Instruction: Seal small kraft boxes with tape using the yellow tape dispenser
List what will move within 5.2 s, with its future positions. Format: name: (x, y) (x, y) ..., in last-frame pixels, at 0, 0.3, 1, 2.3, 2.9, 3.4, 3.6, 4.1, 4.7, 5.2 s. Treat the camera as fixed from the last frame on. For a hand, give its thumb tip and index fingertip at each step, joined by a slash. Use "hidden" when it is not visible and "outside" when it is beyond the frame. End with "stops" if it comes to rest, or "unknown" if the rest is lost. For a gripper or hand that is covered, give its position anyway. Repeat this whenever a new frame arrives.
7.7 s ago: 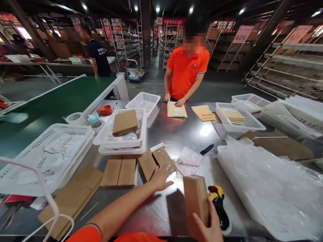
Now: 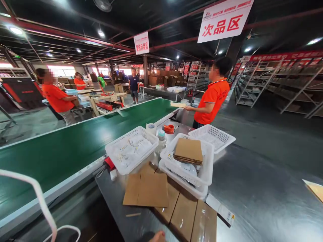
small folding kraft box: hidden hidden hidden outside outside outside outside (141, 236) (140, 234) outside

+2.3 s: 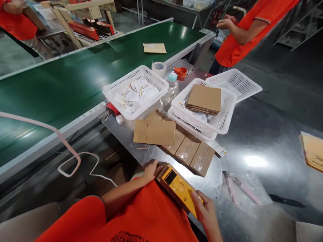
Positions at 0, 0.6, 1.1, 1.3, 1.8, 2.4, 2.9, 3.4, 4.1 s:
yellow tape dispenser: (180, 189) (181, 189) (216, 230) (204, 217) (187, 199) (180, 186) (207, 209) (229, 221) outside
small folding kraft box: (164, 182) (167, 185) (172, 184) (167, 179) (152, 161) (152, 160) (174, 178) (188, 195) (164, 176)
left hand: (161, 167)/(160, 167) (163, 191)/(170, 161) (160, 186)/(172, 166) (154, 179)/(166, 160) (161, 183)/(175, 169) (165, 184)/(175, 171) (196, 223)/(212, 206) (198, 227)/(219, 202) (155, 166)/(156, 160)
right hand: (191, 191)/(196, 205) (191, 190)/(195, 204) (220, 233)/outside (212, 225)/(215, 234) (195, 207)/(196, 213) (182, 185)/(184, 188) (217, 208)/(218, 217) (227, 238)/(225, 233) (241, 204)/(241, 200)

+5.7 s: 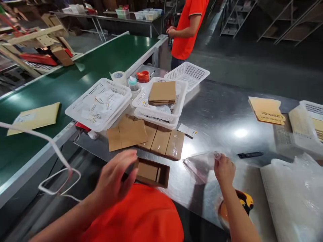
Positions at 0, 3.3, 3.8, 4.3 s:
yellow tape dispenser: (237, 206) hidden (225, 211) (158, 177)

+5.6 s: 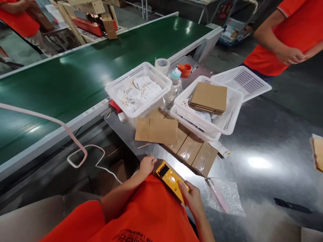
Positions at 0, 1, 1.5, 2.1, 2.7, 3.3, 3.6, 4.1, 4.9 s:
yellow tape dispenser: (172, 180) (173, 180) (186, 195) (197, 210) (212, 231) (189, 194) (180, 184) (194, 195) (190, 187)
small folding kraft box: (160, 172) (162, 175) (166, 174) (168, 177) (162, 170) (162, 174) (149, 168) (159, 172) (160, 174)
left hand: (154, 159)/(155, 163) (157, 183)/(162, 160) (160, 183)/(167, 161) (156, 182)/(170, 161) (163, 192)/(181, 177) (158, 190)/(172, 169) (168, 186)/(177, 163) (176, 185)/(186, 171) (155, 184)/(167, 161)
right hand: (180, 181)/(183, 192) (181, 181)/(185, 193) (191, 199)/(195, 210) (202, 214)/(204, 224) (216, 235)/outside (194, 196)/(197, 202) (187, 185)/(192, 191) (199, 197)/(203, 205) (195, 189)/(202, 195)

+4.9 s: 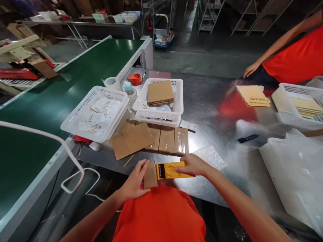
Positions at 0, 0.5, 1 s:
left hand: (148, 188)/(149, 161) (160, 186)/(156, 160) (158, 189)/(157, 162)
right hand: (177, 169)/(185, 170) (168, 161)/(177, 165) (164, 161)/(173, 161)

